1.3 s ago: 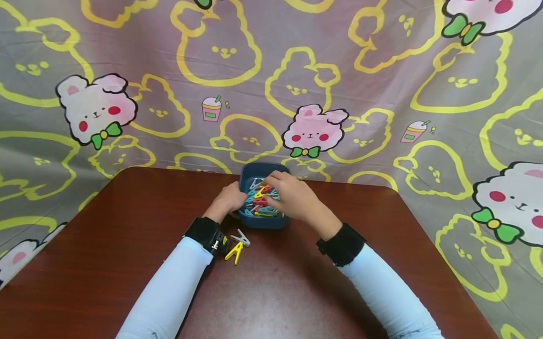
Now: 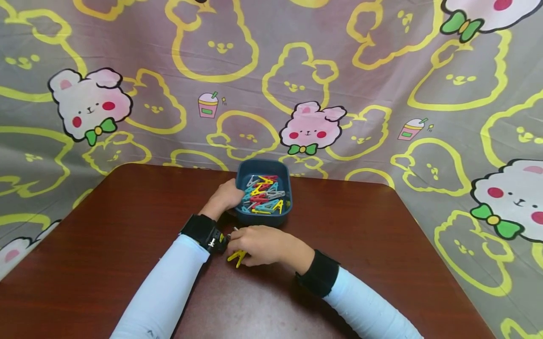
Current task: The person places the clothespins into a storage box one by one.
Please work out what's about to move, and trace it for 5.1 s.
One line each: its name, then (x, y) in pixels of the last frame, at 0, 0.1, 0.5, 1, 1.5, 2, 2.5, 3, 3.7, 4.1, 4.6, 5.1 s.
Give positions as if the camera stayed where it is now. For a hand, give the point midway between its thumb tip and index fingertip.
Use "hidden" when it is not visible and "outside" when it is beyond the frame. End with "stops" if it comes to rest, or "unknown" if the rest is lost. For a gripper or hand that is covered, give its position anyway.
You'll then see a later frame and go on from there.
yellow clothespin: (238, 256) (238, 258) (240, 262) (240, 263) (241, 262) (249, 236) (264, 200) (270, 182) (273, 194) (273, 199) stops
right hand: (235, 262) (235, 263) (235, 268) (236, 270) (237, 268) (245, 244) (260, 206) (272, 186) (271, 196) (271, 197) (271, 195) (263, 189)

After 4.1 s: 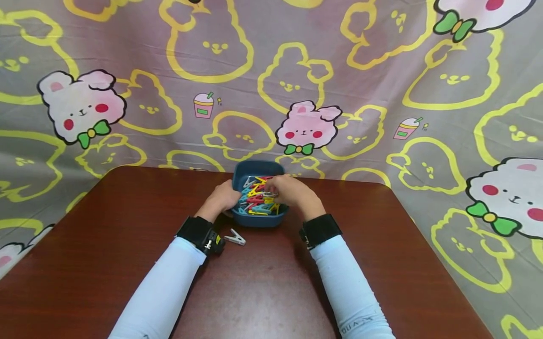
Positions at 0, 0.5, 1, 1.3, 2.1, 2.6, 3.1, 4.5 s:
white clothespin: (235, 238) (235, 238) (235, 238) (235, 238) (232, 239) (233, 243) (235, 249) (257, 200)
right hand: (268, 198) (268, 195) (260, 190) (242, 209) (236, 239) (234, 243) (235, 247) (252, 204)

